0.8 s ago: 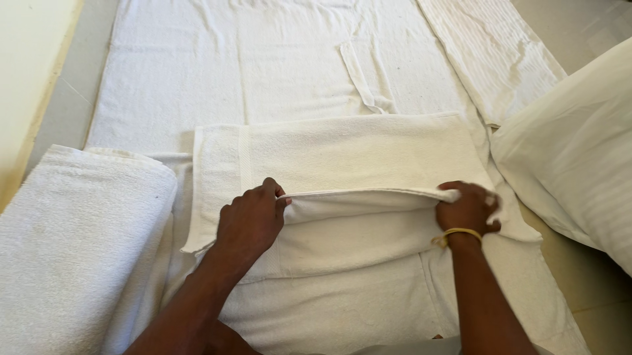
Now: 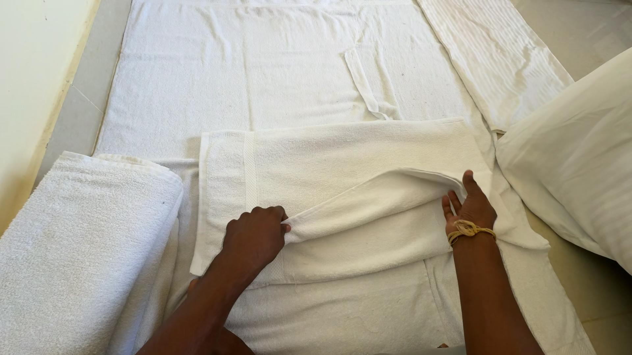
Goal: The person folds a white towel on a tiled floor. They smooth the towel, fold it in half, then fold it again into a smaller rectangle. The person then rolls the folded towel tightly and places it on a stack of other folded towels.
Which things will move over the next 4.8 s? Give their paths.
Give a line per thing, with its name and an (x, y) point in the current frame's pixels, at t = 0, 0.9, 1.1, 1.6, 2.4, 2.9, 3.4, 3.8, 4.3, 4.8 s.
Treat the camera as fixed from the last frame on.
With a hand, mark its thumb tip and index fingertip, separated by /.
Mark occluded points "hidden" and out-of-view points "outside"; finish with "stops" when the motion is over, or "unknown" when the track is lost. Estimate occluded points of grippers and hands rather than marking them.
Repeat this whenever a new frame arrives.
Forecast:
white towel: (351, 199) (350, 203) (355, 205) (351, 197) (349, 197) (352, 190) (348, 194) (300, 179) (295, 196) (307, 203)
left hand: (288, 227)/(279, 230) (320, 226)/(312, 205) (332, 214)/(316, 188) (312, 194)/(297, 167) (293, 177)/(304, 166) (361, 223)/(378, 206) (254, 163)/(274, 149) outside/(18, 116) (129, 124)/(107, 113) (288, 245)/(262, 168)
right hand: (469, 173)/(469, 186) (334, 197)/(343, 168) (324, 201)/(321, 177) (324, 218)/(318, 162) (367, 209)/(404, 202) (340, 209)/(347, 184) (385, 189)/(411, 184) (417, 169)/(438, 178) (402, 195)/(419, 197) (405, 228)/(415, 179)

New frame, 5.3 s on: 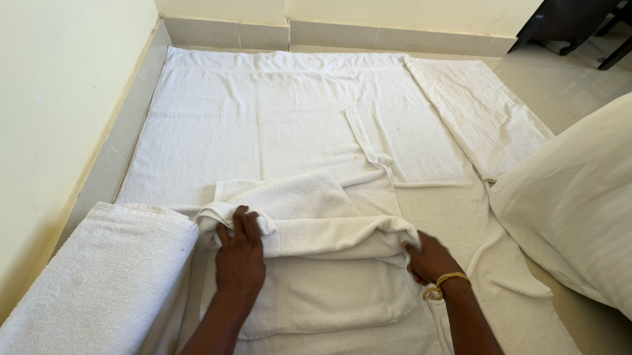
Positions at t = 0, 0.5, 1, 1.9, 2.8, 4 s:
white towel: (316, 247) (317, 175) (324, 93) (333, 205) (325, 196) (332, 193)
left hand: (248, 250)/(248, 214) (185, 129)/(179, 88) (169, 142)/(112, 66) (217, 300)/(201, 279) (186, 203)/(194, 206) (229, 266)/(221, 234)
right hand: (403, 242)/(404, 243) (463, 133)/(479, 121) (515, 126)/(518, 106) (504, 252)/(499, 244) (490, 246)/(513, 221) (502, 233)/(494, 219)

